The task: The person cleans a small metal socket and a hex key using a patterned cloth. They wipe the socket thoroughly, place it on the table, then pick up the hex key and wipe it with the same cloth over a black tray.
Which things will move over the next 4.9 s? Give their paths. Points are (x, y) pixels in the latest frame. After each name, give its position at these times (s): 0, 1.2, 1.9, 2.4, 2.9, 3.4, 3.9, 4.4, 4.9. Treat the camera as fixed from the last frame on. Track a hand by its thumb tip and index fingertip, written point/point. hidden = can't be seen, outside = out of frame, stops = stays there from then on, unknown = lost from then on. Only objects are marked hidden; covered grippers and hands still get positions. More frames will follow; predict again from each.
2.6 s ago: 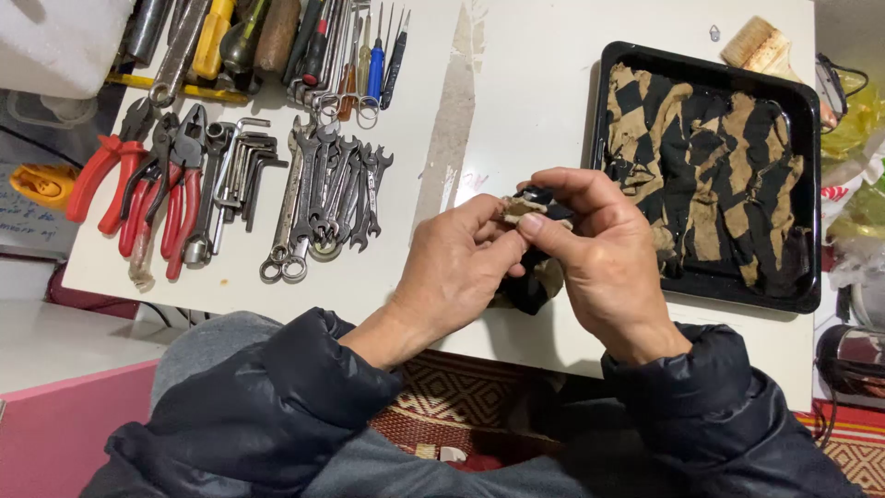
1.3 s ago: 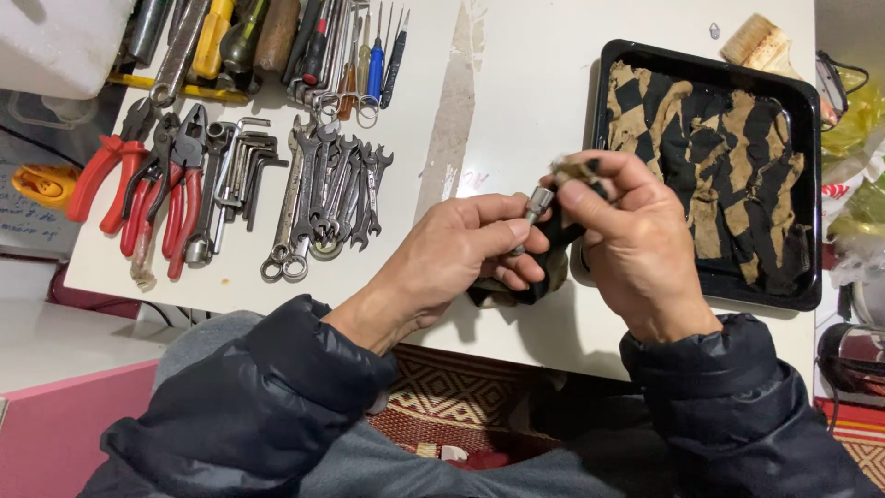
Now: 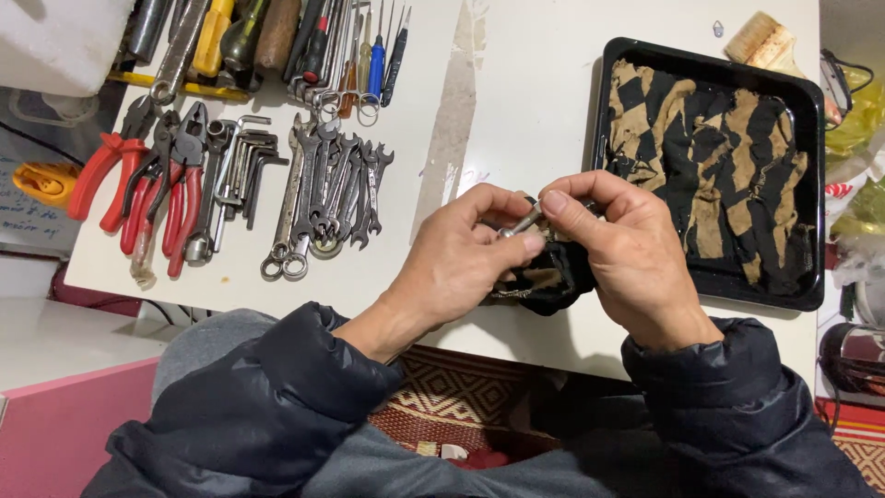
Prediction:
black and tan patterned cloth: (549, 270) (550, 268) (558, 263) (522, 256) (519, 256) (508, 255) (505, 272) (531, 254) (529, 263)
long silver bolt-like hex key: (523, 225) (528, 225) (531, 226) (454, 193) (447, 187) hidden hidden hidden hidden
small metal socket: hidden hidden (557, 199) (559, 197) hidden hidden hidden (527, 207) hidden
left hand: (540, 241)/(531, 218) (540, 241)/(529, 227) (539, 244)/(549, 239) (430, 201)/(436, 209) (424, 199)/(429, 198) (497, 164)/(488, 186) (520, 233)/(525, 233) (520, 203)/(525, 208) (520, 213)/(518, 213)
right hand: (548, 197)/(547, 201) (548, 200)/(545, 202) (569, 182)/(565, 186) (567, 187)/(555, 182) (558, 193)/(563, 193) (530, 209)/(558, 183) (519, 240)/(537, 204) (587, 180)/(580, 174) (543, 217)/(536, 189)

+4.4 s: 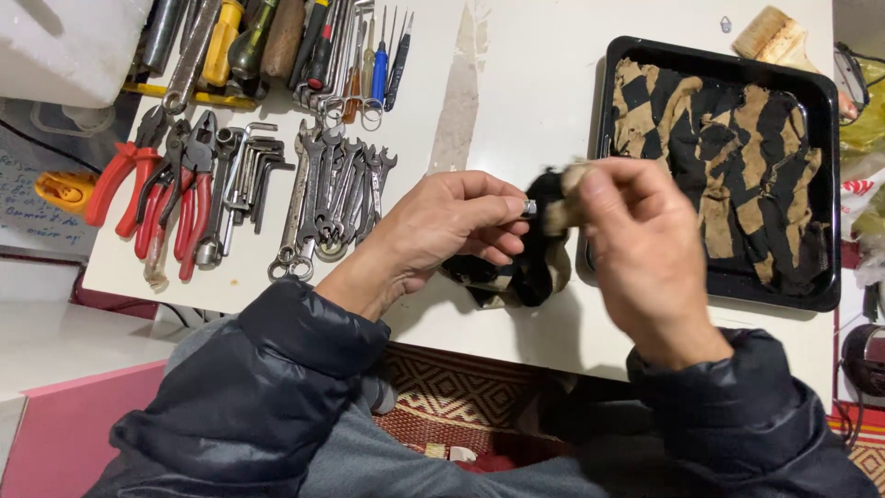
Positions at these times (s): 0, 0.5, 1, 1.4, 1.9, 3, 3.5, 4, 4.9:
black and tan patterned cloth: (532, 256) (530, 265) (523, 272) (536, 271) (540, 261) (529, 259) (542, 246) (547, 252) (535, 269)
small metal socket: (528, 209) hidden hidden hidden (540, 219) hidden (533, 214) (541, 227) (524, 224)
left hand: (521, 205)/(526, 210) (521, 215)/(519, 215) (528, 213)/(527, 217) (532, 224)/(531, 220) (531, 223)/(534, 222) (531, 221)/(526, 230) (525, 211)/(525, 219) (535, 217)/(531, 225) (524, 216)/(514, 223)
right hand: (588, 181)/(580, 176) (544, 219)/(537, 191) (546, 223)/(542, 207) (551, 212)/(556, 219) (560, 193)/(564, 181) (546, 231)/(547, 215) (578, 210)/(576, 183) (582, 205)/(566, 193) (548, 234)/(539, 217)

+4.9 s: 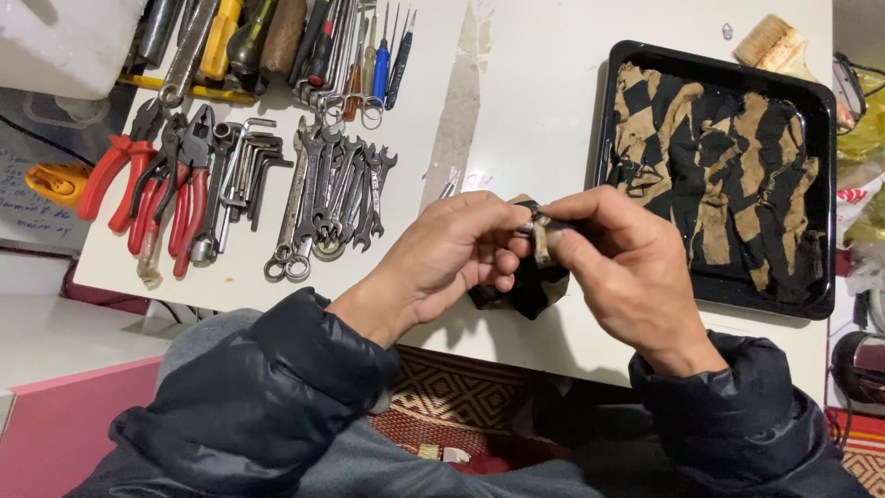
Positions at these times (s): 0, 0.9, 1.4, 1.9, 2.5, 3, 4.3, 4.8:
small metal socket: (527, 225) hidden hidden hidden hidden hidden (533, 207) hidden
left hand: (527, 218)/(517, 225) (523, 208)/(536, 196) (533, 234)/(536, 228) (536, 247)/(531, 262) (541, 224)/(533, 232) (537, 234)/(541, 233) (521, 209)/(530, 205) (532, 227)/(540, 223)
right hand: (551, 236)/(541, 220) (577, 223)/(572, 204) (562, 242)/(552, 223) (562, 253)/(549, 242) (562, 237)/(549, 212) (561, 241)/(553, 220) (572, 221)/(574, 196) (559, 219)/(562, 206)

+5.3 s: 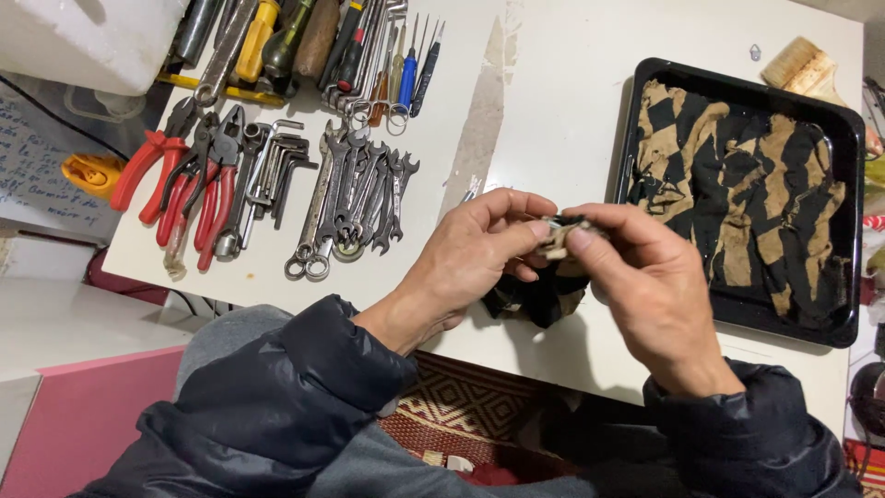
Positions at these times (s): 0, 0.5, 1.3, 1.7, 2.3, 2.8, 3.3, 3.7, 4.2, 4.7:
black and tan patterned cloth: (550, 279) (544, 281) (542, 286) (565, 267) (555, 275) (555, 276) (563, 263) (556, 277) stops
left hand: (546, 230)/(555, 215) (554, 236)/(557, 230) (558, 230)/(558, 234) (550, 219)/(560, 226) (549, 237)/(556, 240) (545, 221)/(561, 225) (551, 224)/(556, 227) (550, 230)/(554, 236) stops
right hand: (576, 241)/(569, 216) (569, 248)/(572, 229) (559, 261)/(566, 227) (615, 215)/(642, 198) (571, 247)/(567, 230) (576, 244)/(566, 218) (603, 222)/(620, 198) (568, 245)/(572, 218) (585, 242)/(588, 216) (584, 240)/(589, 214)

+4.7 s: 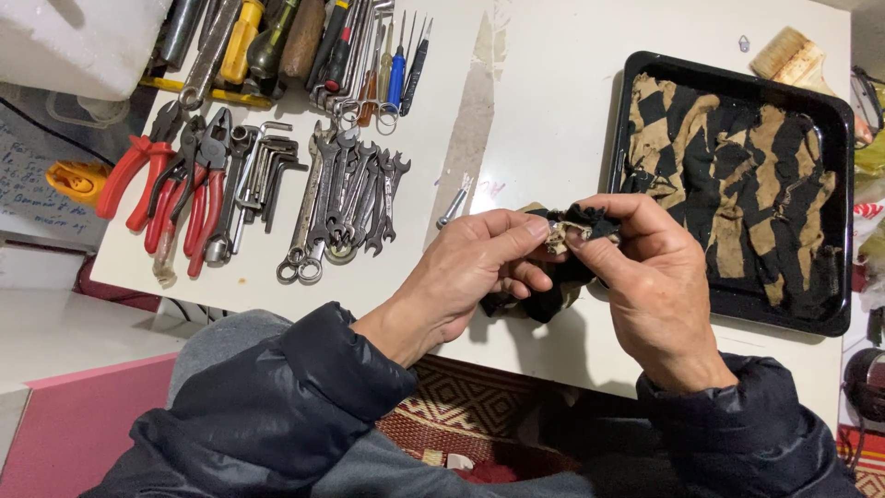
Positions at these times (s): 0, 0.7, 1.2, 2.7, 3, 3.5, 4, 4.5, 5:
small metal socket: hidden hidden (552, 232) (557, 234) (557, 233) (542, 251) hidden hidden hidden
left hand: (543, 226)/(552, 236) (548, 231)/(557, 237) (545, 225)/(558, 236) (549, 226)/(557, 237) (550, 225)/(556, 237) (547, 236)/(545, 238) (551, 232)/(549, 243) (552, 238)/(548, 244) (561, 260)/(559, 250)
right hand: (578, 236)/(582, 210) (576, 241)/(574, 216) (592, 220)/(599, 202) (598, 216)/(597, 205) (600, 217)/(601, 204) (565, 245)/(556, 222) (566, 245)/(564, 234) (565, 246)/(563, 235) (573, 245)/(570, 237)

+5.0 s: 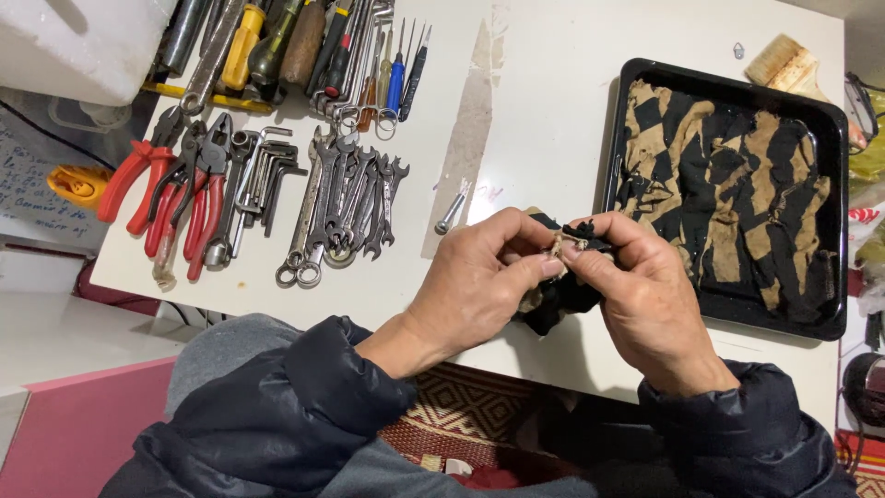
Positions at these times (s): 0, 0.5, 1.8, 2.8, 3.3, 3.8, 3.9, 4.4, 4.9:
left hand: (556, 264)/(555, 255) (549, 249)/(549, 248) stops
right hand: (568, 250)/(566, 242) (569, 250)/(579, 227) (565, 255)/(558, 239) (558, 260)/(556, 241) stops

